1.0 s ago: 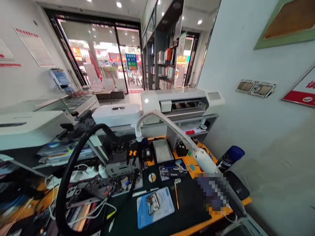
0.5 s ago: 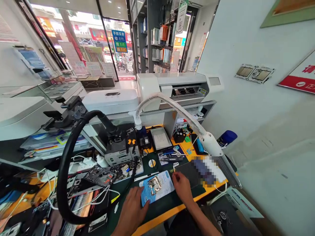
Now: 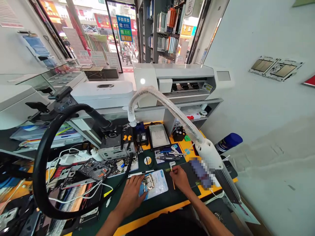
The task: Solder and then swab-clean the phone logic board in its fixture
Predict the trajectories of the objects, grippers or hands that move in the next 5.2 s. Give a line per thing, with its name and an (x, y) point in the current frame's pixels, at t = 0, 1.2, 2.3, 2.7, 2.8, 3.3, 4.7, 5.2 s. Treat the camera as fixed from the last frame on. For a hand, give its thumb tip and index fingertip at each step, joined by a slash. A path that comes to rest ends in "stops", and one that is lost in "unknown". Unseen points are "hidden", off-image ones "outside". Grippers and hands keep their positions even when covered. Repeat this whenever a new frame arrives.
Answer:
thin gold-handled craft knife: (173, 179) (161, 176) stops
right hand: (172, 172)/(172, 171) (151, 175)/(152, 180) (151, 182)/(151, 182) stops

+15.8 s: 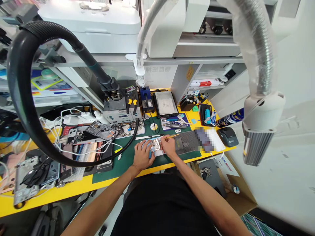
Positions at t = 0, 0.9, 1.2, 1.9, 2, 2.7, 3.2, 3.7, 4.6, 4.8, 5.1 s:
right hand: (160, 138)/(162, 140) (162, 141)/(162, 142) (162, 141)/(162, 142) (162, 142)/(162, 142) (162, 142)/(162, 142) (162, 144)/(162, 145) stops

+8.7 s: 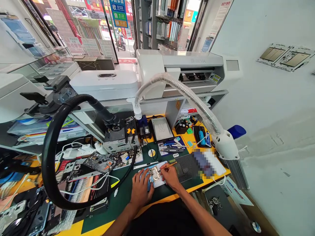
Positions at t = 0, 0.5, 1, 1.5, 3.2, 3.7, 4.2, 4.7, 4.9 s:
black corded soldering iron: (145, 132) (145, 132) (145, 132) (145, 132) (145, 132) (148, 134) (155, 129) (166, 131) (174, 144)
right hand: (160, 169)/(161, 169) (161, 169)/(161, 170) (161, 169)/(161, 169) (161, 169)/(161, 169) (163, 143)/(163, 149) (140, 136)/(146, 132) (150, 127)/(150, 125) (165, 129)/(162, 131) (172, 140)/(169, 142)

